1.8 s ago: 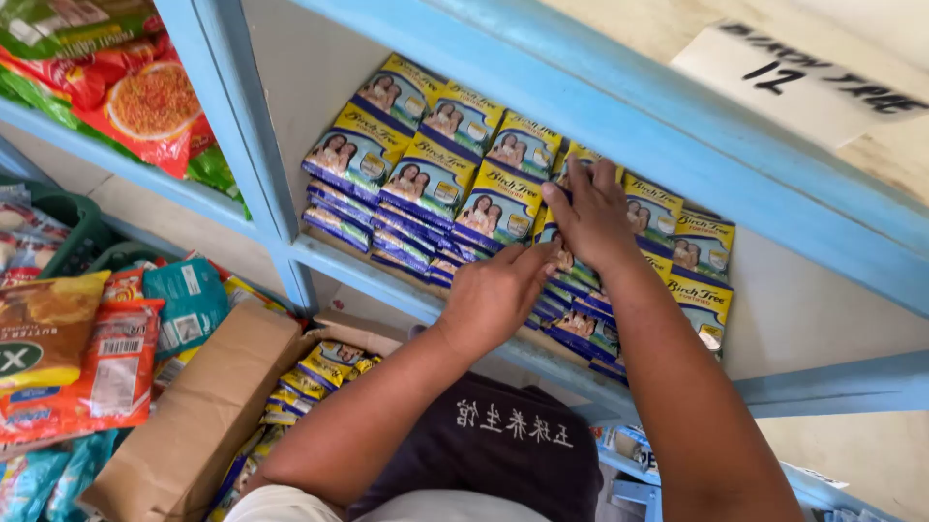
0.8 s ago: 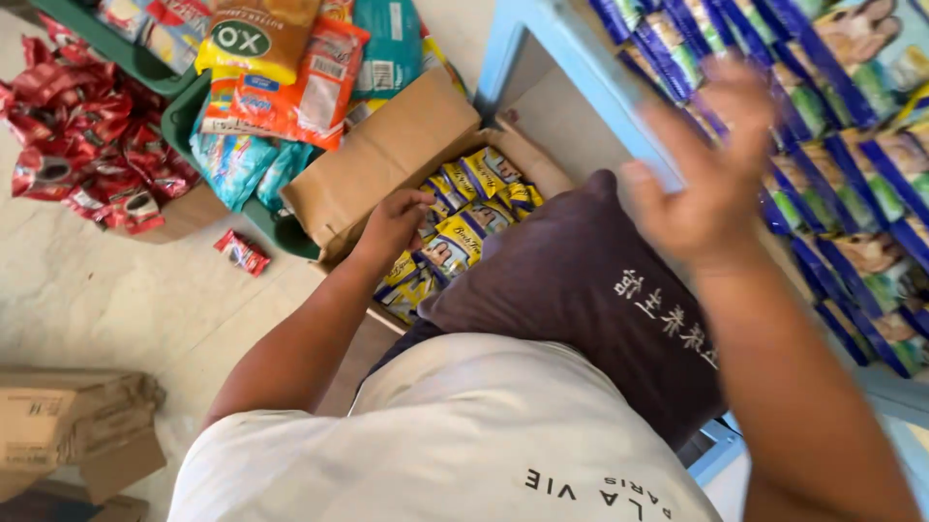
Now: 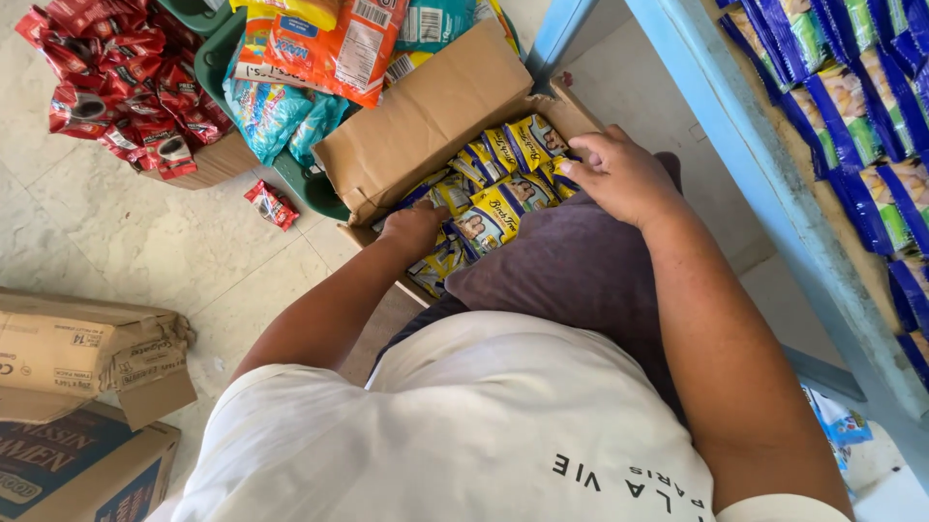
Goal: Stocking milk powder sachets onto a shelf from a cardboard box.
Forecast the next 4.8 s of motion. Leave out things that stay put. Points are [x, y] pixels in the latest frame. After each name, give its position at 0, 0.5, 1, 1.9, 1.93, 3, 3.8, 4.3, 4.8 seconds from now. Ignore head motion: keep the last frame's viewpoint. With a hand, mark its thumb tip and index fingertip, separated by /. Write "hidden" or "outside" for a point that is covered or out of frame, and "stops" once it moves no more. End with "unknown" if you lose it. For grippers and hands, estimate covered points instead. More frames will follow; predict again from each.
yellow and blue Birch Tree twin sachet: hidden hidden [468, 182] [586, 203] [593, 203] [718, 273] [822, 337] [811, 356] [909, 360]
left hand: [432, 230]/[448, 215] [428, 225]/[433, 223] [463, 161]/[457, 154] [552, 141]/[553, 127] [555, 148]/[560, 134] [705, 268]/[712, 256] [709, 358]/[728, 341] [738, 357]/[756, 328] outside
right hand: [564, 168]/[573, 145] [564, 169]/[576, 147] [563, 180]/[576, 136] [611, 205]/[589, 187] [618, 207]/[597, 188] [753, 262]/[745, 242] outside [868, 371]/[860, 358] [748, 396]/[775, 354]

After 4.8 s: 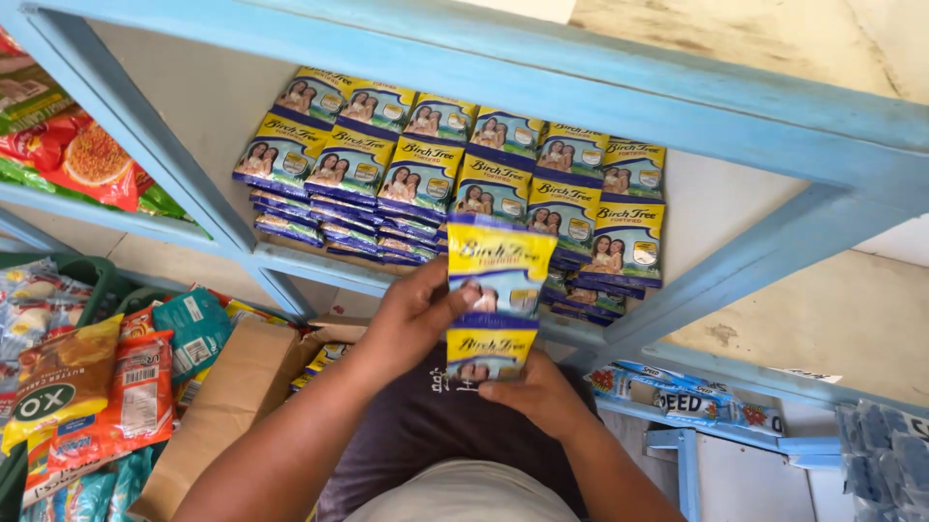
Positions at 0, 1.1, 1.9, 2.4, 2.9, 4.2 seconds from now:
yellow and blue Birch Tree twin sachet: [493, 304] [661, 203] [668, 196] [659, 211] [674, 204] hidden
left hand: [475, 292]/[485, 275] [646, 156]/[634, 143] [641, 163]/[641, 137] [683, 184]/[682, 146] [676, 183]/[675, 150] [363, 289]/[376, 269]
right hand: [488, 384]/[481, 349] [645, 259]/[647, 256] [650, 254]/[651, 252] [643, 259]/[645, 256] [608, 246]/[639, 204] [483, 318]/[484, 291]

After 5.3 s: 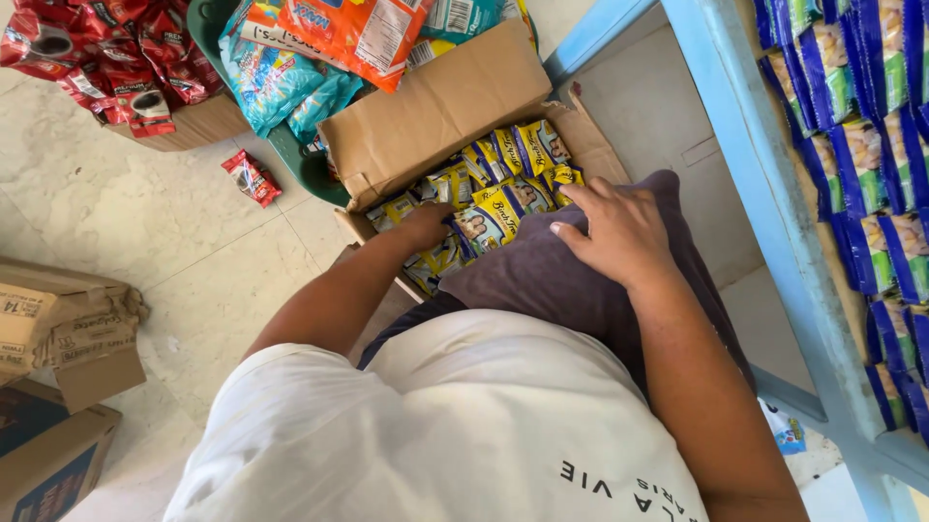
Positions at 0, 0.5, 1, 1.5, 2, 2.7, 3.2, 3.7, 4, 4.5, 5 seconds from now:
yellow and blue Birch Tree twin sachet: hidden [444, 197] [493, 156] [626, 223] [775, 330] [781, 407] [788, 396] [829, 418] [825, 517] [742, 348] [738, 354]
left hand: [445, 231]/[453, 213] [442, 230]/[457, 217] [468, 179]/[481, 171] [568, 245]/[583, 234] [702, 334]/[745, 262] [784, 413]/[806, 385] [765, 393]/[788, 376] [742, 424]/[787, 388] [710, 448]/[755, 412] [714, 336]/[712, 332] [705, 346]/[702, 338]
right hand: [557, 230]/[567, 192] [558, 222]/[566, 180] [552, 223]/[564, 191] [663, 223]/[662, 194] [785, 356]/[849, 335] [796, 414]/[833, 391] [835, 402]/[857, 400] [917, 439]/[907, 420] outside [890, 411]/[832, 343] [853, 380]/[838, 344]

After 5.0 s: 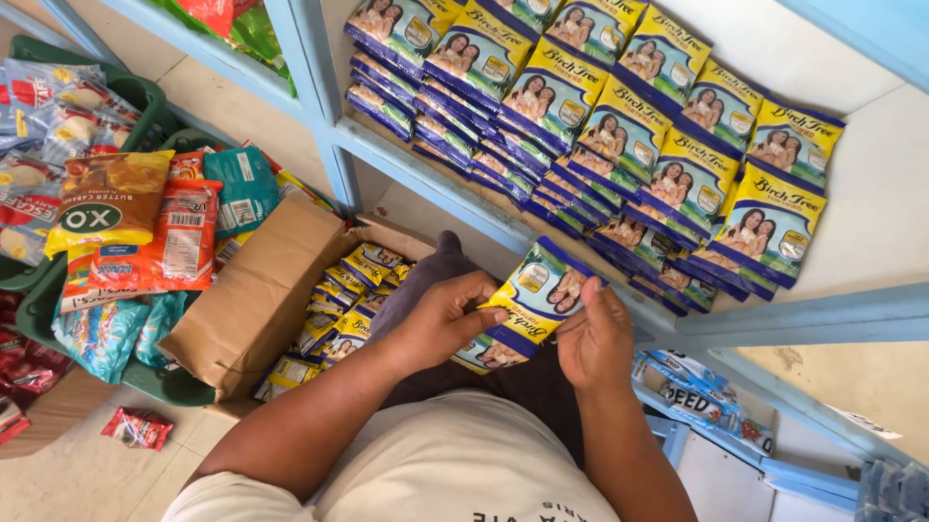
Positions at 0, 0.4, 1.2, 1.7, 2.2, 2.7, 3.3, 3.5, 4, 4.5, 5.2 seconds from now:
yellow and blue Birch Tree twin sachet: [525, 309] [531, 307] [452, 255] [510, 256] [529, 334] [506, 330] [517, 327] [518, 322] [601, 285] [622, 293] [773, 180]
left hand: [503, 317]/[500, 313] [502, 324]/[507, 308] [440, 259]/[446, 227] [435, 281]/[443, 246] [470, 306]/[484, 280] [493, 303]/[496, 305] [500, 293]/[497, 295] [496, 288]/[492, 289] [518, 331]/[523, 325] [533, 335]/[532, 333] [651, 216]/[668, 193]
right hand: [595, 281]/[574, 264] [549, 306]/[559, 306] [486, 333]/[478, 304] [593, 288]/[593, 259] [560, 308]/[558, 297] [531, 317]/[532, 320] [532, 318]/[529, 309] [517, 330]/[510, 307] [637, 280]/[636, 256] [657, 279]/[657, 260] [827, 123]/[816, 124]

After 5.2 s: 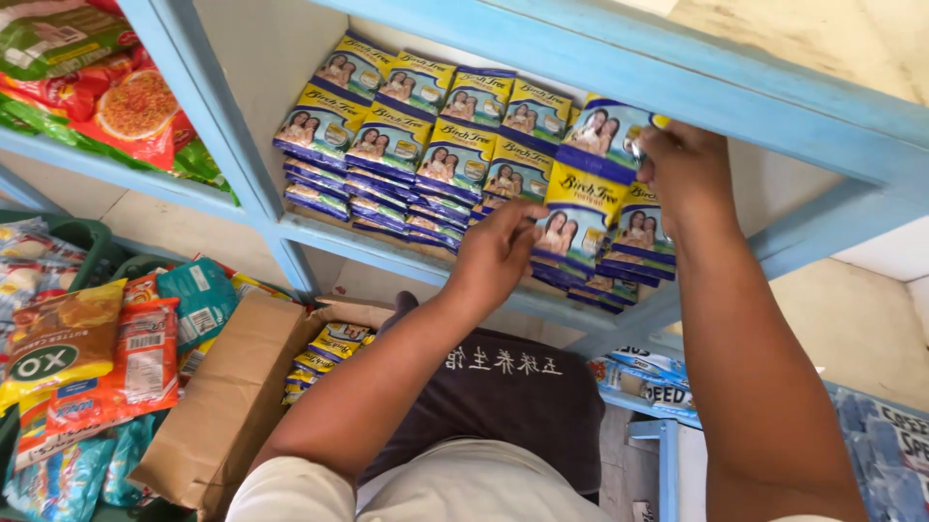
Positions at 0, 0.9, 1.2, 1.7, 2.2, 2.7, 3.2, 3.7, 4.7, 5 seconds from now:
yellow and blue Birch Tree twin sachet: [592, 186] [595, 171] [597, 168] [589, 160] stops
left hand: [537, 235]/[544, 213] [555, 230]/[575, 206] [555, 234]/[579, 196] [480, 303]/[497, 280] [438, 330]/[449, 320] [436, 334]/[446, 327] [435, 334]/[447, 326] [437, 350]/[442, 340] [371, 423]/[376, 413] [313, 421]/[319, 405]
right hand: [642, 133]/[636, 136] [577, 135]/[585, 115] [580, 130]/[593, 110] [548, 111]/[558, 96] [489, 156]/[499, 123] [548, 98]/[554, 92] [565, 123]/[581, 110] [343, 286]/[335, 269] [389, 317]/[391, 305] [401, 308]/[403, 297]

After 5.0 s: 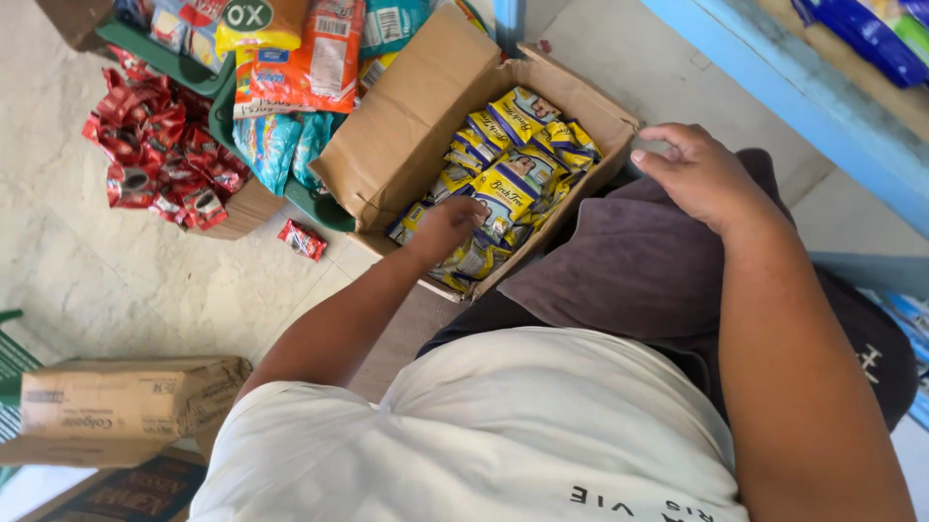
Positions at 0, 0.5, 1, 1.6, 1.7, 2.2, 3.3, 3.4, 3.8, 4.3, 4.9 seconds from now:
yellow and blue Birch Tree twin sachet: hidden hidden hidden [543, 186] [561, 183] [562, 147] [564, 171] [565, 170] [555, 178] [562, 165] [557, 163]
left hand: [475, 232]/[487, 219] [506, 249]/[532, 215] [541, 249]/[557, 200] [519, 202]/[532, 169] [521, 200]/[536, 172] [557, 242]/[585, 189] [513, 159]/[517, 115] [514, 138]/[517, 106] [525, 127]/[522, 116] [534, 147]/[542, 132] [528, 153]/[543, 144]
right hand: [637, 158]/[643, 138] [662, 178]/[675, 153] [663, 189]/[674, 163] [647, 180]/[660, 151] [634, 171]/[640, 149] [596, 136]/[565, 89] [592, 112]/[552, 95] [596, 112]/[551, 98] [601, 86]/[561, 81] [633, 51]/[580, 76] [566, 119]/[558, 84]

